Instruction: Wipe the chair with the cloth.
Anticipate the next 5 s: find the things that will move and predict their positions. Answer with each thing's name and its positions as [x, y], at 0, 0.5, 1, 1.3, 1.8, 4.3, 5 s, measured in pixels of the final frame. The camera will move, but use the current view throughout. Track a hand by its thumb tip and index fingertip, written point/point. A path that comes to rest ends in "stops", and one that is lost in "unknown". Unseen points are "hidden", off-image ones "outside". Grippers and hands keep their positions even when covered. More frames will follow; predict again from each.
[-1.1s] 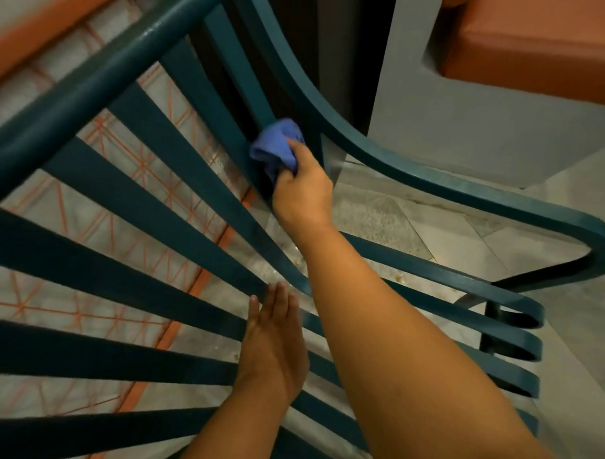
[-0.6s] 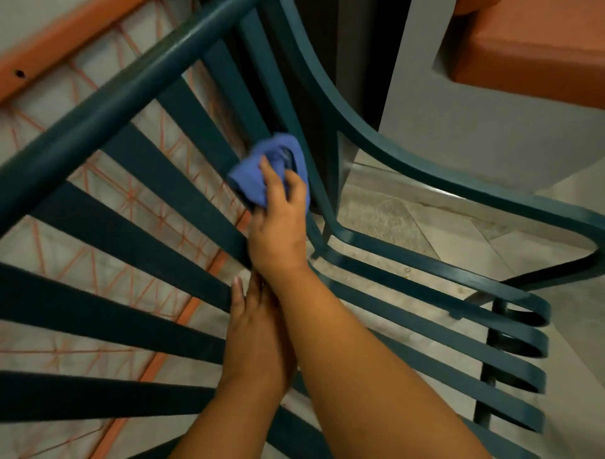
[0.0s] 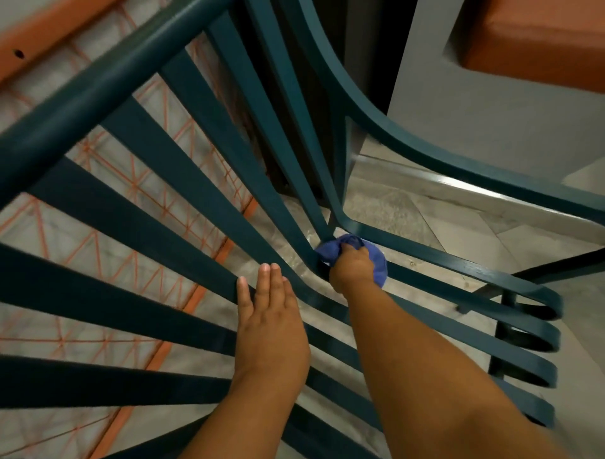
blue cloth: [353, 257] [242, 146] [75, 88] [204, 170] [320, 300] [277, 399] outside
left hand: [291, 314]/[284, 259] [259, 294]/[248, 225] outside/[37, 265] outside outside [117, 450]/[109, 375] outside/[252, 398]
right hand: [332, 273]/[350, 246] [234, 172]/[240, 138] [75, 160]/[9, 68] [165, 209]/[202, 149] [315, 339]/[315, 296] [280, 438]/[265, 426] outside

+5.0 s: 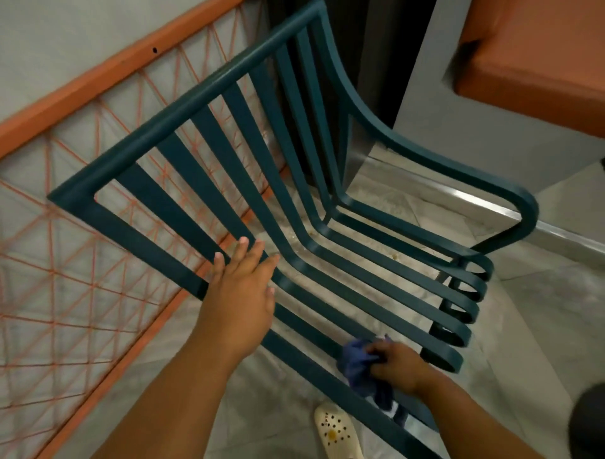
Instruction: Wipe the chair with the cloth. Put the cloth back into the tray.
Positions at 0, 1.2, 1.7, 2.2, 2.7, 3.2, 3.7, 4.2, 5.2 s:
blue cloth: [365, 369] [378, 418] hidden hidden hidden hidden hidden hidden hidden
left hand: [273, 274]/[279, 240] [277, 397]/[295, 336] unknown
right hand: [371, 369]/[357, 360] outside/[366, 426] unknown

